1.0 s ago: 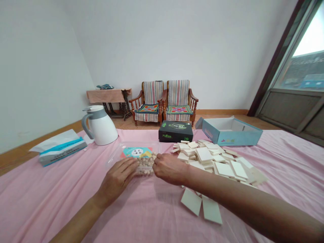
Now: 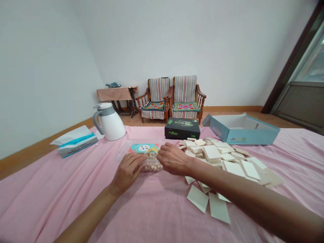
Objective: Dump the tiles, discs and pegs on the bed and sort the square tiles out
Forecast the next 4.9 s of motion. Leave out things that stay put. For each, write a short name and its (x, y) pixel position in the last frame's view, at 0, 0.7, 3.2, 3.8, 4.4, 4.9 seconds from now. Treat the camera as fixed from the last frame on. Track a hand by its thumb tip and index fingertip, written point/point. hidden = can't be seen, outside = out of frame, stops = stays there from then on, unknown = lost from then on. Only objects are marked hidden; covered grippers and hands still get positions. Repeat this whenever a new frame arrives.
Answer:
clear plastic container: (144, 161) (142, 163) (145, 161) (143, 161) (167, 135) (191, 137)
clear plastic lid with colorful label: (144, 148) (142, 149) hidden hidden (114, 165) (114, 165)
bunch of small wooden pegs: (150, 164) (150, 164) (145, 159) (144, 159) (168, 137) (191, 137)
pile of square wooden tiles: (220, 165) (220, 165) (213, 176) (215, 177) (219, 178) (215, 185)
left hand: (144, 165)/(146, 159) (145, 159)/(145, 162) (130, 159)/(132, 154) (127, 159)/(124, 147) (151, 143)/(147, 127) (175, 142)/(172, 124)
right hand: (160, 163)/(161, 162) (163, 162)/(164, 164) (194, 158)/(195, 144) (226, 167)/(222, 155) (188, 174)/(188, 157) (230, 151)/(227, 144)

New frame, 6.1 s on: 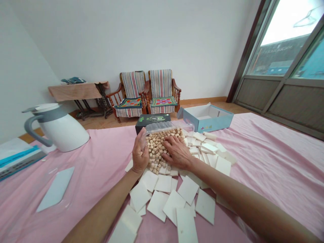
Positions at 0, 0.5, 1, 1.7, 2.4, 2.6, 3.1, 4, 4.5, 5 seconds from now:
clear plastic container: (165, 137) (166, 136) (167, 134) (166, 133) (162, 131) (144, 123) (138, 148) (132, 161) (156, 134) (163, 126)
clear plastic lid with colorful label: (57, 188) (57, 188) (57, 188) (57, 188) (57, 188) (57, 188) (57, 188) (55, 190) (52, 189) (57, 158)
bunch of small wooden pegs: (159, 148) (160, 155) (159, 163) (161, 166) (161, 165) (162, 176) stops
left hand: (148, 143)/(145, 130) (147, 145)/(145, 132) (149, 148)/(148, 135) (149, 150)/(150, 139) (142, 149)/(143, 140) (126, 138)/(112, 125) (110, 164)/(109, 148) (70, 188)/(41, 181) (58, 187)/(25, 186) (43, 160)/(37, 159)
right hand: (162, 154)/(162, 146) (168, 158)/(166, 147) (162, 155)/(162, 147) (168, 156)/(167, 151) (168, 156)/(167, 151) (173, 147)/(173, 145) (168, 151)/(163, 154) (163, 153)/(160, 150) (189, 137)/(186, 129) (194, 136)/(191, 129)

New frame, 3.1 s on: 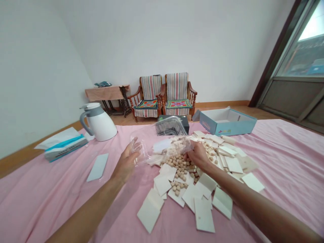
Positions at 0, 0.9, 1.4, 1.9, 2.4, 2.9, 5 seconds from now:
clear plastic container: (161, 142) (160, 149) (181, 128) (186, 123) (166, 145) (152, 148) hidden
clear plastic lid with colorful label: (98, 167) (99, 167) (96, 166) (107, 141) (154, 139) (123, 141) hidden
left hand: (140, 151)/(138, 139) (108, 167)/(89, 159) (100, 165)/(79, 161) (99, 142)/(95, 140) (150, 159)/(158, 155) (107, 137)/(108, 140) unknown
right hand: (186, 147)/(182, 150) (183, 147)/(180, 145) (209, 135)/(206, 128) (214, 134)/(211, 129) (181, 146)/(179, 148) (167, 146)/(164, 145) (183, 149)/(180, 148)

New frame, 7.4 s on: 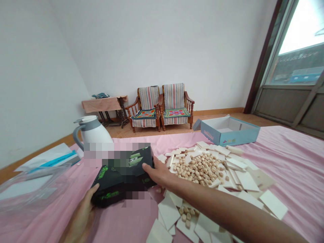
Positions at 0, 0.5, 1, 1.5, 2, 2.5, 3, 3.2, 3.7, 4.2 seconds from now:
black box lid with green print: (125, 172) (125, 175) (126, 174) (128, 171) (125, 170) (125, 170) (124, 166) (119, 149) (159, 139) (172, 132)
black box base: (124, 194) (121, 192) (125, 191) (127, 193) (124, 194) (124, 194) (124, 191) (124, 191) (131, 182) (134, 176)
bunch of round wooden discs: hidden hidden hidden hidden hidden hidden hidden (130, 177) (127, 176) (135, 171)
left hand: (99, 184)/(105, 178) (99, 186)/(103, 180) (102, 186)/(107, 180) (106, 183)/(111, 179) (103, 180)/(106, 172) (102, 175)/(104, 164) (101, 172)/(102, 162) (89, 163)/(89, 150) (116, 180)/(115, 183) (118, 181)/(116, 185)

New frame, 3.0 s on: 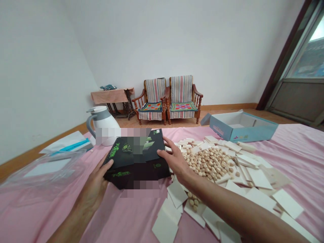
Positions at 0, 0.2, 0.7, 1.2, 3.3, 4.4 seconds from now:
black box lid with green print: (137, 155) (133, 138) (169, 131) (182, 125) (216, 126) hidden
black box base: (139, 181) (139, 181) (141, 170) (144, 165) (189, 134) (199, 133)
bunch of round wooden discs: hidden (142, 166) (137, 165) (144, 160) (185, 134) (197, 134)
left hand: (115, 159)/(115, 150) (104, 150)/(103, 138) (127, 167)/(126, 170) (129, 169)/(126, 172) (166, 131)/(168, 134) (180, 122)/(179, 126)
right hand: (158, 152)/(162, 136) (159, 139)/(163, 125) (194, 131)/(196, 128) (187, 131)/(191, 121) unknown

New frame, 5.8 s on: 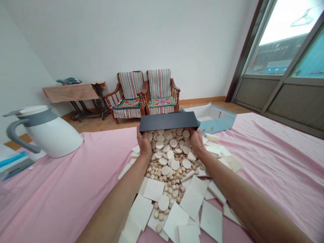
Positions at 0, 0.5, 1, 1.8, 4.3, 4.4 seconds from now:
black box base: (169, 126) (170, 124) (171, 122) (173, 121) hidden (136, 131)
bunch of round wooden discs: (171, 148) (171, 150) (172, 152) (167, 157) stops
right hand: (189, 126)/(187, 119) (193, 125)/(187, 119) (194, 123)/(189, 118) (197, 121)/(192, 114) (181, 129)/(181, 124) (181, 129)/(180, 125)

